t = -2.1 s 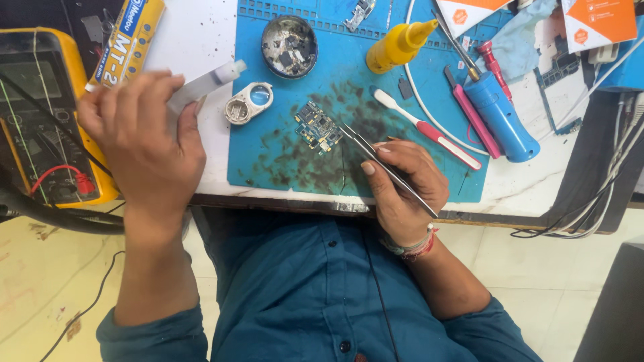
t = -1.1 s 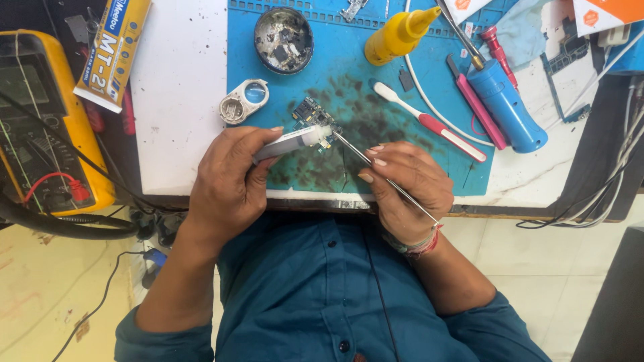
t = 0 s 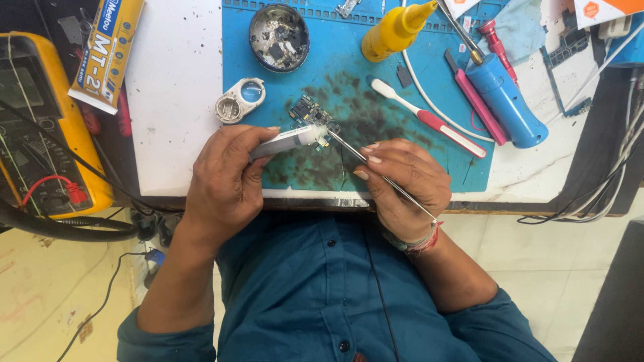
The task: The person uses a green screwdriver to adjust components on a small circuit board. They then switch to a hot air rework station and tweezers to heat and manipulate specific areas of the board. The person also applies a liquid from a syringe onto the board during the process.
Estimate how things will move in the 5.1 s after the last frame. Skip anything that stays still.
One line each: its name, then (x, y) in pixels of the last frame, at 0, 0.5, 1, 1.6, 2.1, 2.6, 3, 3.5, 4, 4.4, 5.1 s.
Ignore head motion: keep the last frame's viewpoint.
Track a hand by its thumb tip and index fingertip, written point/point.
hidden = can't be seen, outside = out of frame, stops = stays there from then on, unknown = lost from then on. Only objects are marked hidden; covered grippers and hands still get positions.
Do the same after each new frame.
clear plastic syringe: (282, 143) (279, 136) (241, 104) (224, 105) stops
metal tweezers: (383, 175) (384, 170) (383, 166) (376, 164) (376, 167) (375, 166) (376, 165) (378, 164) (376, 166) (378, 164) (401, 160)
white folding magnifier loupe: (240, 102) (240, 102) (211, 70) stops
left hand: (266, 153)/(270, 128) (265, 152)/(266, 123) (242, 126)/(220, 95) (317, 154)/(293, 122) (324, 157)/(294, 119) (324, 157)/(294, 119) (323, 156)/(293, 122) (323, 155)/(294, 119) (322, 155)/(296, 117) (321, 157)/(302, 121) (62, 193)/(68, 199)
right hand: (356, 168)/(369, 158) (361, 164)/(375, 152) (359, 154)/(366, 144) (351, 155)/(357, 143) (349, 154)/(356, 144) (345, 151)/(352, 141) (347, 151)/(354, 141) (353, 153)/(359, 144) (351, 155)/(357, 146) (356, 152)/(363, 145) (395, 156)/(394, 137)

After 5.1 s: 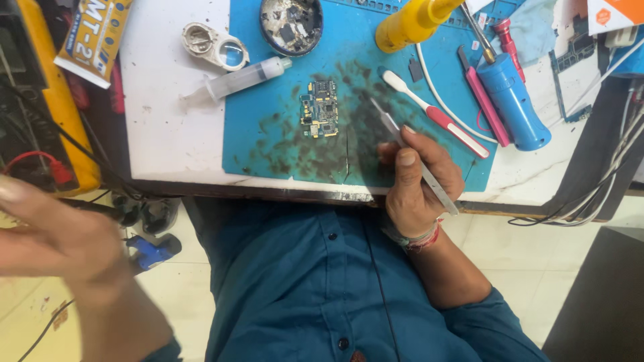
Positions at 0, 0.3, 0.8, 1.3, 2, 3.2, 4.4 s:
metal tweezers: (414, 156) (415, 161) (282, 244) (235, 177) (414, 145) (408, 144) (407, 144)
black and yellow hot air gun: hidden hidden (132, 148) (254, 188) (155, 203) (181, 29) (188, 31)
left hand: (53, 171)/(58, 176) outside/(24, 180) (123, 261)/(89, 249) (273, 302)/(263, 279) (201, 167)/(182, 149) outside/(265, 49) outside/(272, 51)
right hand: (408, 152)/(407, 132) (408, 164)/(404, 141) (296, 253)/(274, 272) (248, 222)/(211, 211) (390, 147)/(393, 122) (383, 134)/(395, 112) (369, 135)/(377, 123)

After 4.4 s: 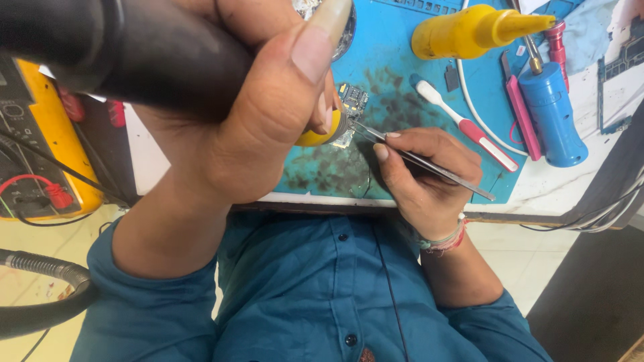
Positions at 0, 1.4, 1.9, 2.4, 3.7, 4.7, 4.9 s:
black and yellow hot air gun: (206, 75) (214, 73) (212, 72) (211, 73) (152, 112) hidden hidden
left hand: (315, 34)/(301, 95) (317, 33)/(305, 91) (313, 39)/(306, 95) (313, 39)/(302, 96) (109, 102)/(131, 136) outside outside

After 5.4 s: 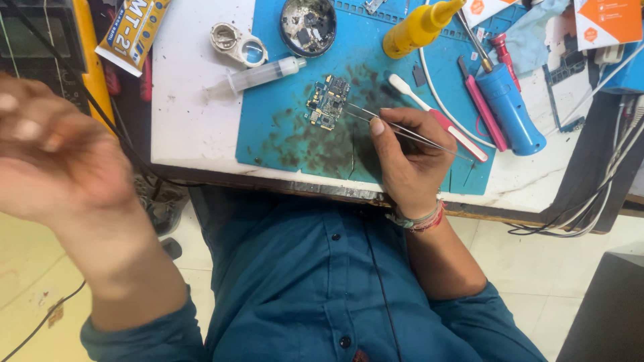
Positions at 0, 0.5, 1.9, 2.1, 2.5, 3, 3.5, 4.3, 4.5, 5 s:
metal tweezers: (406, 132) (408, 131) (403, 127) (402, 127) (402, 128) (396, 124) (403, 126) (393, 127) stops
left hand: outside (318, 132)/(309, 108) (328, 132)/(315, 108) (328, 132)/(315, 109) (329, 132)/(315, 109) (329, 131)/(315, 110) (329, 130)/(314, 112) (329, 132)/(315, 111) (330, 131)/(314, 111) (242, 140)/(227, 125)
right hand: (378, 123)/(386, 114) (371, 119)/(378, 110) (364, 109)/(371, 102) (363, 108)/(370, 100) (365, 115)/(372, 106) (355, 100)/(363, 90) (366, 115)/(377, 99) (360, 115)/(366, 103) (363, 122)/(369, 110) (365, 120)/(370, 110)

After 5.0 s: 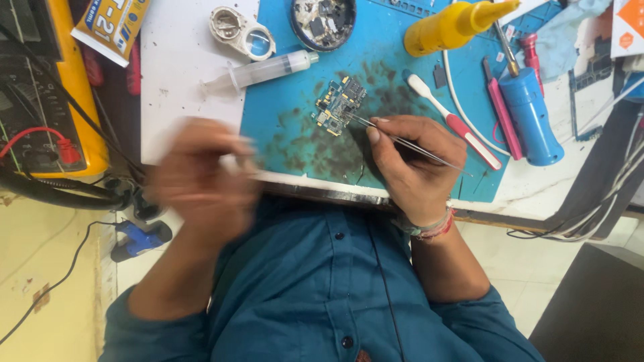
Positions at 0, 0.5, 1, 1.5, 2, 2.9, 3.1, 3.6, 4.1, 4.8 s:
metal tweezers: (406, 143) (415, 142) (416, 141) (420, 149) (418, 151) (418, 148) (420, 150) (416, 149) stops
black and yellow hot air gun: hidden hidden hidden hidden (133, 172) (351, 61) (362, 69) (358, 69) (356, 71) (356, 74)
left hand: (244, 157)/(227, 138) outside outside (3, 178)/(39, 164) (58, 134)/(109, 149) outside/(357, 22) outside/(372, 27) (363, 0)/(374, 22) (354, 14)/(365, 18) (353, 21)/(364, 22)

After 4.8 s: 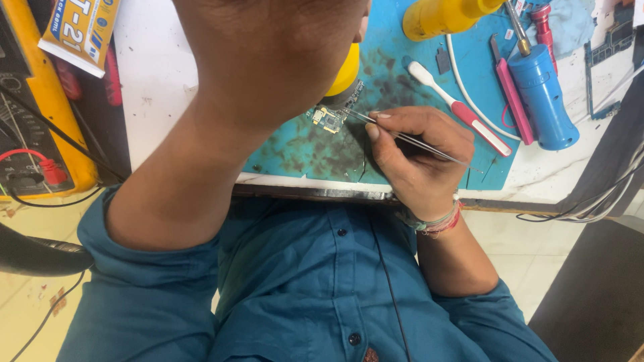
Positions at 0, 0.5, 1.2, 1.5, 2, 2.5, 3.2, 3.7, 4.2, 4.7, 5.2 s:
metal tweezers: (411, 140) (415, 140) (414, 140) (413, 141) (413, 141) (428, 131) (461, 122) (461, 135) (412, 143) stops
black and yellow hot air gun: (345, 65) (342, 67) (342, 65) (341, 65) (344, 65) (320, 52) (134, 246) (143, 244) (310, 54) (311, 60) (314, 62)
left hand: (339, 5)/(350, 6) (332, 11)/(343, 13) (327, 7)/(337, 13) (326, 8)/(335, 15) (327, 9)/(340, 14) (284, 21)/(276, 2) (39, 306)/(42, 295) (115, 277)/(72, 284) outside/(309, 8) outside/(307, 28) outside/(306, 30)
right hand: (374, 128)/(381, 121) (374, 128)/(382, 121) (375, 127)/(381, 120) (374, 127)/(380, 120) (374, 127)/(380, 120) (390, 120)/(401, 110) (486, 122)/(475, 132) (445, 131)/(445, 124) (372, 118)/(381, 109) (371, 122)/(379, 112) (373, 127)/(381, 119)

